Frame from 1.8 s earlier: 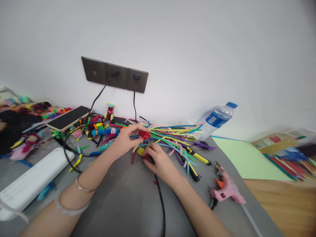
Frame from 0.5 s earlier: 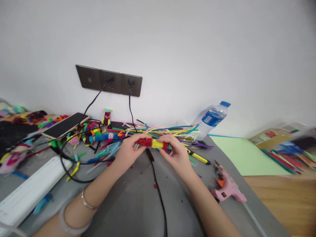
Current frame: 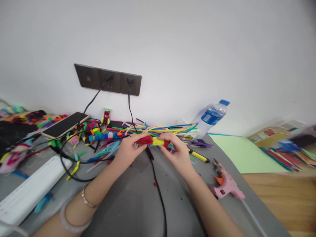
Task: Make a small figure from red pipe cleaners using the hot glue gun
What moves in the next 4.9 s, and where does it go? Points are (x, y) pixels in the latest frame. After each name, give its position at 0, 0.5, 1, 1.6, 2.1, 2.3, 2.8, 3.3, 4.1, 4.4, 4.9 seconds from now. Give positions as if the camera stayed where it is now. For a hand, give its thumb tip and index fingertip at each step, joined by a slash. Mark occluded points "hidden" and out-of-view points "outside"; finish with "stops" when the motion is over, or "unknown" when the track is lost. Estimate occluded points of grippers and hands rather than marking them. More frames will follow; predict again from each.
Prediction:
red pipe cleaner roll: (145, 140) (141, 132) (150, 143) (153, 149) (152, 147) (151, 149) (153, 143) (150, 143) (140, 131) (143, 135) (141, 134)
yellow and red pipe cleaner piece: (160, 142) (144, 164) stops
left hand: (146, 144)/(150, 135) (141, 134)/(146, 137) (149, 146)/(152, 147) (154, 159)/(155, 146) (152, 153)/(152, 151) (153, 153)/(153, 151) (152, 151)/(153, 138) (151, 148)/(152, 140) (140, 133)/(140, 124) (143, 136)/(143, 128) (143, 137)/(142, 131)
right hand: (161, 144)/(158, 140) (147, 167)/(141, 164) (154, 147)/(150, 140) (155, 147)/(157, 147) (158, 142)/(153, 141) (154, 149)/(150, 144) (157, 146)/(156, 141) (153, 147)/(150, 145) (158, 142)/(158, 135) (168, 139)/(167, 136) (155, 155)/(151, 152)

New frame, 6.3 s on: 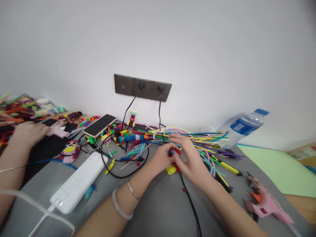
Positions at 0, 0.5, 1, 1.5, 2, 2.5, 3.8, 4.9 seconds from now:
light blue pipe cleaner: (137, 151) (137, 151) (163, 134) (177, 137) (179, 139) (178, 138) (169, 138) (170, 137)
right hand: (174, 150)/(168, 141) (141, 147)/(137, 148) (162, 136)/(161, 138) (179, 140)/(177, 142) (185, 135)/(184, 138) (184, 135)/(186, 137) (170, 143)/(172, 143) (174, 145)/(175, 148)

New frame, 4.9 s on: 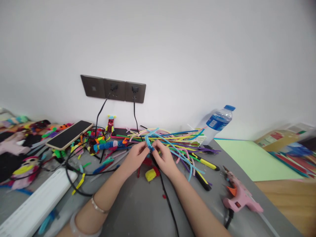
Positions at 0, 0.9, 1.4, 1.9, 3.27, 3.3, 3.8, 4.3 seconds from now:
light blue pipe cleaner: (149, 141) (148, 140) (150, 141) (144, 138) (94, 144) (94, 145) (112, 147) (112, 147)
green pipe cleaner: hidden hidden hidden (99, 170) hidden hidden (83, 168) (112, 135)
left hand: (151, 147)/(153, 150) (153, 147)/(148, 155) (153, 152)/(145, 159) (150, 145)/(150, 153) unknown
right hand: (153, 150)/(153, 152) (154, 147)/(154, 153) (156, 146)/(156, 154) (156, 146)/(155, 147) (102, 155)/(92, 160) (100, 156)/(92, 161) (88, 164)/(87, 163) (127, 142)/(122, 142)

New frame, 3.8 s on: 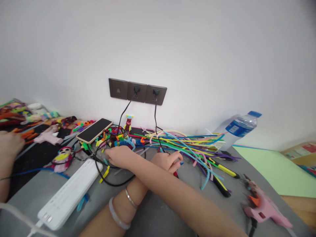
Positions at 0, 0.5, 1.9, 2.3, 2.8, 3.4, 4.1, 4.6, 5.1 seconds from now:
green pipe cleaner: (107, 160) (136, 133) (175, 142) (178, 142) (179, 139) (177, 142) (172, 140) (184, 152) (180, 157)
left hand: (178, 162)/(181, 160) (172, 156)/(174, 155) (168, 144)/(165, 143) (172, 150)/(170, 152) (168, 142)/(166, 141) (168, 146)/(168, 148) (167, 141)/(164, 140) (181, 166)/(181, 168) (182, 165)/(180, 176)
right hand: (111, 157)/(110, 156) (149, 140)/(145, 139) (180, 138)/(174, 144) (180, 137)/(175, 141) (184, 136)/(179, 139) (183, 138)/(176, 141) (179, 140)/(174, 139) (181, 139)/(182, 152) (176, 143)/(182, 157)

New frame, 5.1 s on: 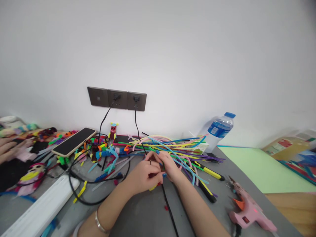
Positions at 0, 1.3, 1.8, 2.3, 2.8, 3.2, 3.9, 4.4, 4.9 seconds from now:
green pipe cleaner: (161, 165) (160, 147) (161, 152) (158, 149) (154, 148) (158, 150) (154, 148) (157, 151) (152, 149)
left hand: (163, 174)/(161, 186) (159, 172)/(157, 170) (153, 163)/(157, 160) (152, 155)/(151, 153) (149, 148)/(147, 149) (156, 160)/(153, 163) (148, 147)/(145, 149) (154, 159)/(152, 161) (148, 147)/(146, 149)
right hand: (155, 151)/(162, 165) (158, 148)/(152, 154) (163, 145)/(156, 145) (160, 146)/(153, 144) (158, 147)/(155, 146) stops

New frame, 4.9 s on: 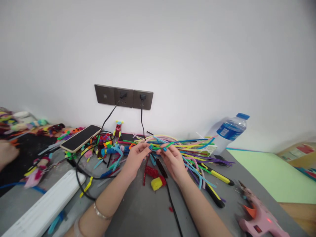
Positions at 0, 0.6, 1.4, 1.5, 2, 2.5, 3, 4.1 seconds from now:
left hand: (153, 147)/(151, 148) (157, 153)/(156, 154) (155, 148)/(152, 149) (157, 150)/(154, 151) (155, 150)/(154, 149) (154, 147)/(150, 150) (162, 158)/(156, 160) (159, 155)/(151, 157)

